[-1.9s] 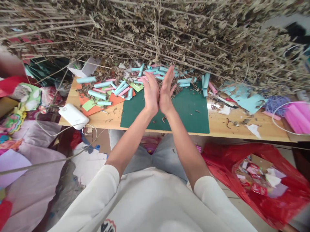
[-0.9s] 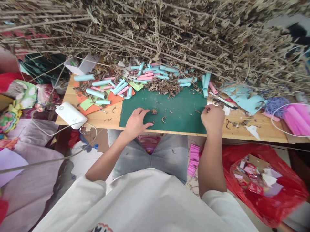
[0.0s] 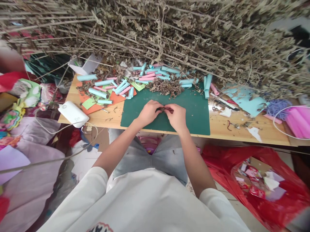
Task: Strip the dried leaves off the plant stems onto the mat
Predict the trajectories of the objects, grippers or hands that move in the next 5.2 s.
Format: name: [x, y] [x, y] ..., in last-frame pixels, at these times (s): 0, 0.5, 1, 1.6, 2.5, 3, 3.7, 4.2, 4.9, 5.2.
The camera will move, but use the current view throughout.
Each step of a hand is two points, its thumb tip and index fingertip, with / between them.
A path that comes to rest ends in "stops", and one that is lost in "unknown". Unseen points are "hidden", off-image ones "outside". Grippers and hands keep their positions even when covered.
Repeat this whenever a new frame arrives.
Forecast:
left hand: [160, 110]/[164, 109] [160, 105]/[160, 104] [161, 105]/[161, 105] [161, 104]/[160, 103] [156, 109]/[163, 103] [161, 106]/[162, 103] [162, 107]/[164, 105] [164, 106]/[165, 104] [159, 104]/[158, 102] [163, 106]/[164, 106]
right hand: [165, 110]/[163, 108] [169, 103]/[168, 103] [168, 106]/[167, 106] [170, 105]/[168, 104] [164, 110]/[162, 105] [167, 107]/[168, 104] [165, 106]/[163, 104] [165, 105]/[164, 103] [167, 104]/[166, 103] [164, 105]/[164, 105]

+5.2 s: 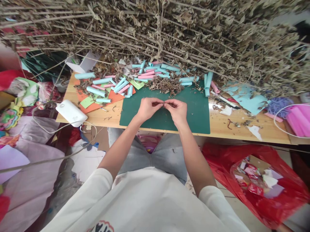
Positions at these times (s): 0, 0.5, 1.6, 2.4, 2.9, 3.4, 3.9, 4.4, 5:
left hand: [163, 105]/[164, 104] [159, 104]/[165, 101] [160, 102]/[164, 100] [163, 103]/[165, 103] [161, 101]/[162, 101] [163, 103]/[165, 103] [157, 103]/[159, 104] [150, 90]/[154, 98] [159, 90]/[171, 87]
right hand: [164, 104]/[164, 103] [165, 105]/[164, 102] [169, 102]/[168, 101] [165, 103]/[166, 102] [165, 103]/[164, 103] [167, 101]/[166, 101] [164, 109]/[166, 99] [162, 103]/[160, 103] [161, 90]/[159, 78]

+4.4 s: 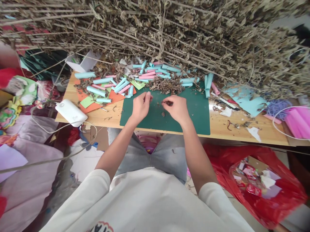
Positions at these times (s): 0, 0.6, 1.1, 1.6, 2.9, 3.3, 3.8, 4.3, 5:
small clump of dried leaves: [167, 103] [159, 104] [161, 108] [163, 112] [163, 106] [163, 107] [163, 102] stops
left hand: [151, 91]/[154, 98] [160, 90]/[171, 88] [171, 87]/[175, 77] unknown
right hand: [162, 103]/[160, 104] [162, 91]/[160, 79] unknown

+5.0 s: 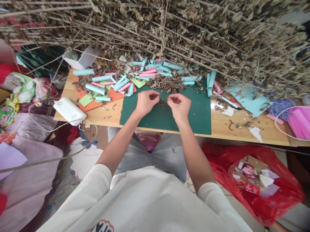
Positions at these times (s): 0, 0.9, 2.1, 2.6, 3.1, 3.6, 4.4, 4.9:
left hand: [159, 99]/[161, 97] [159, 105]/[162, 104] [163, 100]/[162, 97] [163, 103]/[163, 101] [165, 102]/[164, 99] [164, 101]/[164, 100] [156, 108]/[160, 100] [157, 105]/[160, 102]
right hand: [167, 99]/[166, 97] [162, 104]/[159, 101] [166, 100]/[167, 96] [164, 102]/[165, 100] [165, 101]/[166, 99] [165, 103]/[164, 100] [173, 103]/[169, 98] [170, 103]/[167, 101]

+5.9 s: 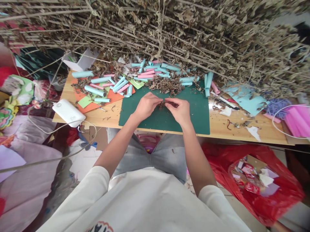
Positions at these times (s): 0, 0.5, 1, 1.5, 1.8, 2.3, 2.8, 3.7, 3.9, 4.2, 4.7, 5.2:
left hand: [161, 102]/[164, 102] [160, 102]/[161, 101] [159, 105]/[161, 106] [160, 103]/[163, 100] [161, 104]/[163, 103] [156, 103]/[161, 101] [157, 105]/[159, 100] [148, 93]/[152, 87] [152, 91]/[155, 88] [151, 90]/[153, 87] [163, 107]/[164, 99] [135, 87]/[135, 85]
right hand: [166, 104]/[164, 101] [168, 103]/[166, 102] [162, 106]/[160, 103] [167, 101]/[168, 100] [163, 104]/[164, 101] [167, 105]/[163, 102] [170, 103]/[166, 101] [171, 97]/[168, 98] [172, 88]/[171, 85] [169, 84]/[168, 85] [175, 89]/[173, 89] [179, 96]/[175, 93]

